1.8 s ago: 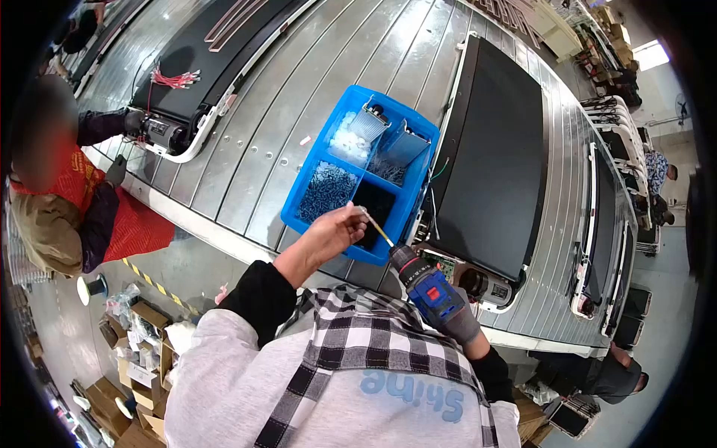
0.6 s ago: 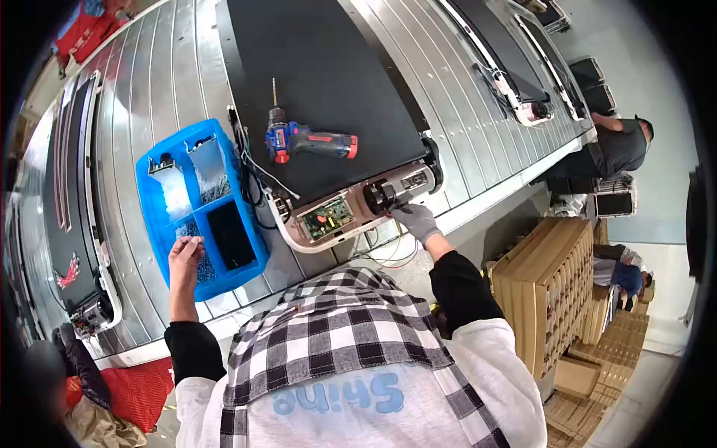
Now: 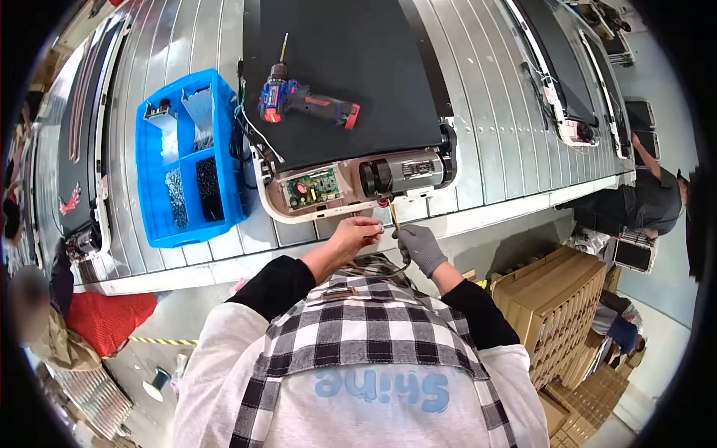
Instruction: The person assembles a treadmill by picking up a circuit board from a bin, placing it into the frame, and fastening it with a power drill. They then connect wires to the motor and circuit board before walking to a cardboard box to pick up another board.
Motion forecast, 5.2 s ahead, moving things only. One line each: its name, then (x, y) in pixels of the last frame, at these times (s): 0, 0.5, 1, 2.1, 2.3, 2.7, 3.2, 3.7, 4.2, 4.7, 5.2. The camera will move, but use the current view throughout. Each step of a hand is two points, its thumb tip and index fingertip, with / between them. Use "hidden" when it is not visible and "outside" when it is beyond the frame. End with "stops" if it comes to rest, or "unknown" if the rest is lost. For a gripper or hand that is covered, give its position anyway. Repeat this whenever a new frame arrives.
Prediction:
blue cordless drill: (294, 99) (294, 99) (294, 99) (294, 99) (294, 99) (294, 99) (285, 98) (373, 142) (432, 237) (421, 237) (405, 246)
red, black and yellow motor wires: (394, 221) (397, 218) (394, 222) (376, 204) (378, 203) (367, 205) (379, 201) stops
left hand: (379, 227)/(380, 226) (397, 223)/(398, 223) (392, 226)/(394, 226) (364, 208)/(362, 205) (367, 205)/(362, 207) (362, 208)/(362, 207) stops
right hand: (400, 231)/(394, 241) (406, 229)/(404, 239) (395, 243)/(394, 248) (398, 197)/(398, 192) (399, 198)/(398, 193) (376, 204)/(375, 201) (318, 116)/(311, 85) (380, 168)/(373, 116) (432, 269)/(434, 255) (425, 267)/(428, 250) (424, 271)/(426, 238)

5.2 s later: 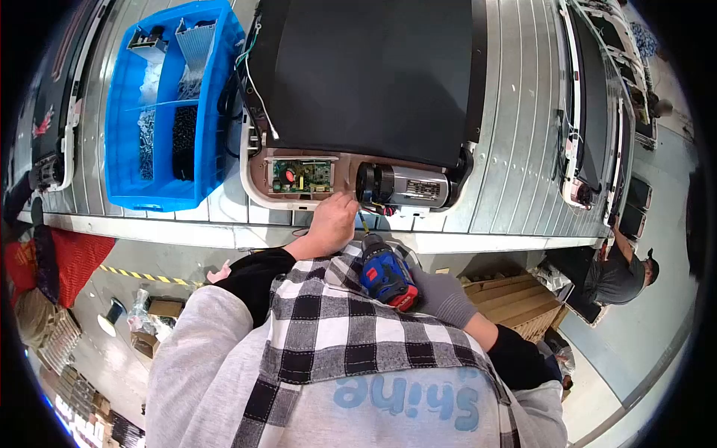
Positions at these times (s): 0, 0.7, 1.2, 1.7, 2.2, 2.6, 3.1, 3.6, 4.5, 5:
blue cordless drill: (387, 276) (388, 274) (389, 271) (426, 294) (442, 298) (229, 243) (192, 152) (207, 180) (220, 177) (392, 284)
red, black and yellow motor wires: (373, 208) (372, 211) (373, 209) (323, 216) (317, 215) (291, 222) hidden hidden (297, 207) (297, 207)
left hand: (348, 216)/(352, 211) (351, 216)/(353, 210) (349, 216)/(353, 211) (296, 238)/(294, 224) (289, 227)/(291, 223) (255, 230)/(248, 230) (160, 228)/(159, 207) (147, 150)/(172, 147) (150, 186)/(155, 170) (235, 202)/(250, 196)
right hand: (399, 308)/(410, 273) (403, 308)/(415, 269) (402, 304)/(415, 267) (428, 327)/(432, 295) (427, 321)/(423, 316) (233, 301)/(227, 275) (193, 198)/(196, 184) (202, 245)/(203, 213) (218, 241)/(215, 211) (372, 332)/(368, 298)

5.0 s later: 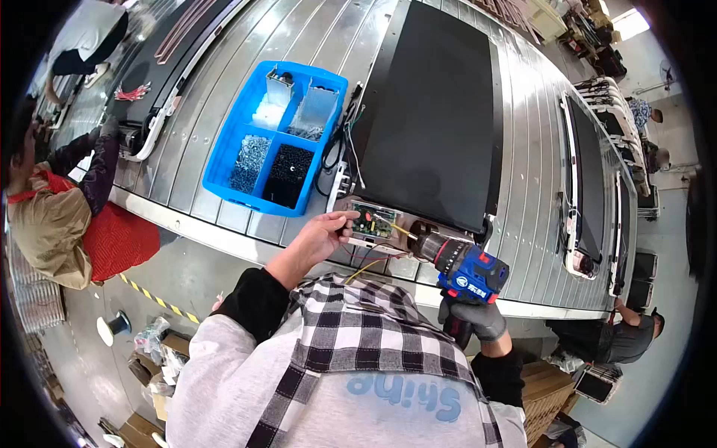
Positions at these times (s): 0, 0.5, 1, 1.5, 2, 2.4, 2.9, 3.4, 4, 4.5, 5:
blue cordless drill: (467, 271) (468, 287) (456, 284) (429, 291) (424, 272) (419, 270) (408, 264) (390, 259) (449, 259) (451, 278) (438, 277)
left hand: (345, 217)/(357, 215) (367, 228)/(377, 229) (358, 224)/(365, 233) (358, 215)/(365, 225) (356, 216)/(352, 202) (358, 222)/(355, 207) (355, 220)/(352, 206) (353, 220)/(350, 207) (339, 211)/(341, 202) (332, 249)/(336, 247) (329, 245)/(337, 245)
right hand: (452, 312)/(448, 287) (453, 320)/(451, 294) (439, 321)/(438, 292) (423, 314)/(425, 296) (416, 297)/(421, 286) (416, 297)/(423, 284) (408, 287)/(415, 276) (400, 274)/(410, 260) (438, 289)/(434, 267) (442, 307)/(434, 289) (426, 309)/(419, 291)

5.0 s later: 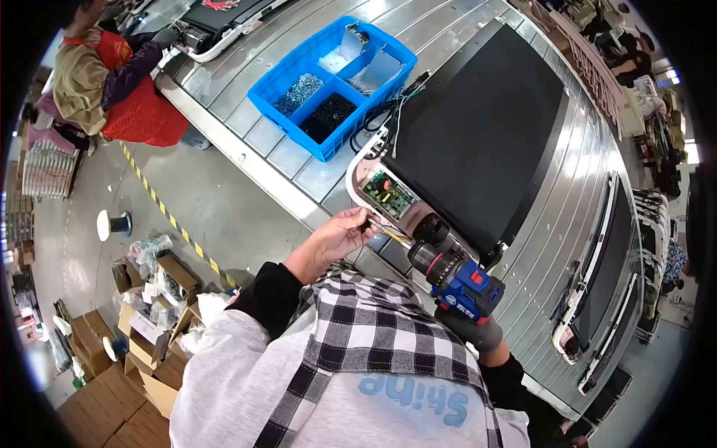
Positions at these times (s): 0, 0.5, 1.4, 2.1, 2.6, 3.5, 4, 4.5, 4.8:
blue cordless drill: (465, 288) (433, 250) (410, 177) (463, 269) (456, 296) (454, 224) (455, 236) (479, 317) (464, 338)
left hand: (363, 209)/(371, 213) (356, 192)/(363, 197) (336, 183)/(345, 188) (371, 200)/(376, 208) (387, 208)/(390, 217) (359, 201)/(362, 208) (362, 219)/(369, 225) (386, 254)/(397, 262) (381, 265)/(387, 270)
right hand: (439, 318)/(440, 295) (418, 272)/(413, 249) (415, 199)/(422, 197) (441, 307)/(442, 282) (444, 315)/(437, 296) (450, 250)/(451, 246) (451, 263)/(450, 256) (463, 349)/(461, 327) (450, 350)/(444, 340)

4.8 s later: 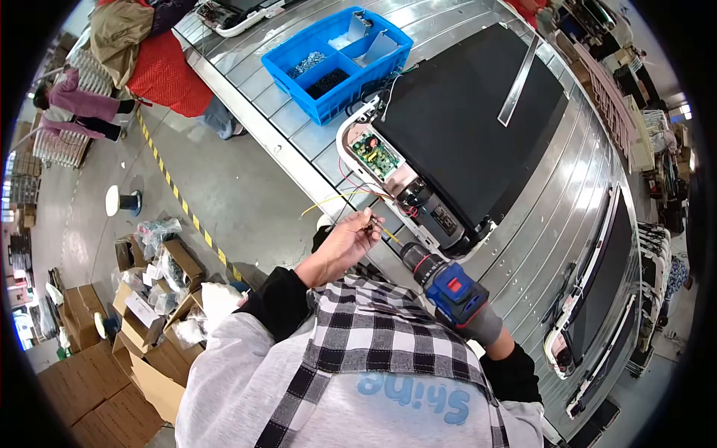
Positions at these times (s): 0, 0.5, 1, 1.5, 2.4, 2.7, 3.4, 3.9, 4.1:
blue cordless drill: (451, 292) (388, 149) (366, 136) (388, 156) (463, 354) (460, 404) (509, 437) (536, 415) (542, 412)
blue divided parts bin: (337, 59) (337, 59) (337, 59) (339, 60) (289, 259) (376, 314) (531, 327) (539, 302) (539, 302)
green circuit board with heat sink: (360, 26) (360, 26) (360, 26) (360, 26) (278, 240) (390, 304) (540, 308) (534, 277) (529, 272)
left hand: (365, 209)/(371, 216) (301, 112)/(308, 106) (323, 77)/(328, 67) (292, 80)/(287, 80) (259, 316)/(255, 311) (325, 355)/(322, 350) (496, 364)/(491, 353) (552, 291)/(551, 281) (548, 281)/(550, 270)
right hand: (436, 308)/(429, 292) (382, 180)/(385, 177) (363, 151)/(373, 159) (376, 182)/(382, 179) (437, 374)/(441, 359) (439, 414)/(442, 404) (495, 440)/(498, 434) (522, 419)/(522, 415) (532, 413)/(531, 409)

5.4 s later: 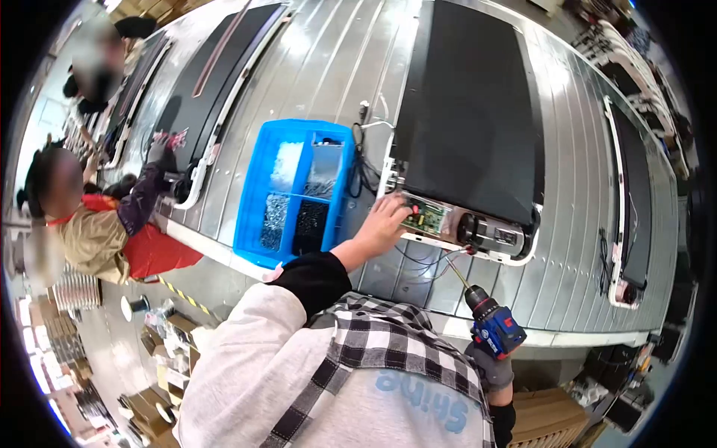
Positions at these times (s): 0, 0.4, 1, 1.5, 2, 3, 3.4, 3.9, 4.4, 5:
blue cordless drill: (496, 329) (325, 241) (315, 216) (335, 204) (365, 231) (445, 146) (448, 145) stops
red, black and yellow motor wires: (431, 260) (431, 260) (431, 260) (431, 260) (431, 260) (431, 260) (431, 260) (434, 246) (450, 255) (462, 250)
left hand: (401, 232)/(408, 214) (281, 270)/(271, 253) (278, 225)/(279, 215) (279, 205)/(284, 202) (273, 200)/(278, 203) (286, 165)/(289, 161) (291, 160)/(291, 160) (381, 214)/(383, 215) (445, 285)/(447, 282) (456, 259)/(456, 257)
right hand: (469, 352)/(476, 331) (314, 276)/(307, 254) (301, 247)/(301, 223) (313, 238)/(315, 222) (340, 278)/(334, 250) (448, 160)/(452, 136) (471, 170)/(475, 148) (465, 241)/(464, 249) (460, 246)/(454, 247) (456, 257)/(453, 250)

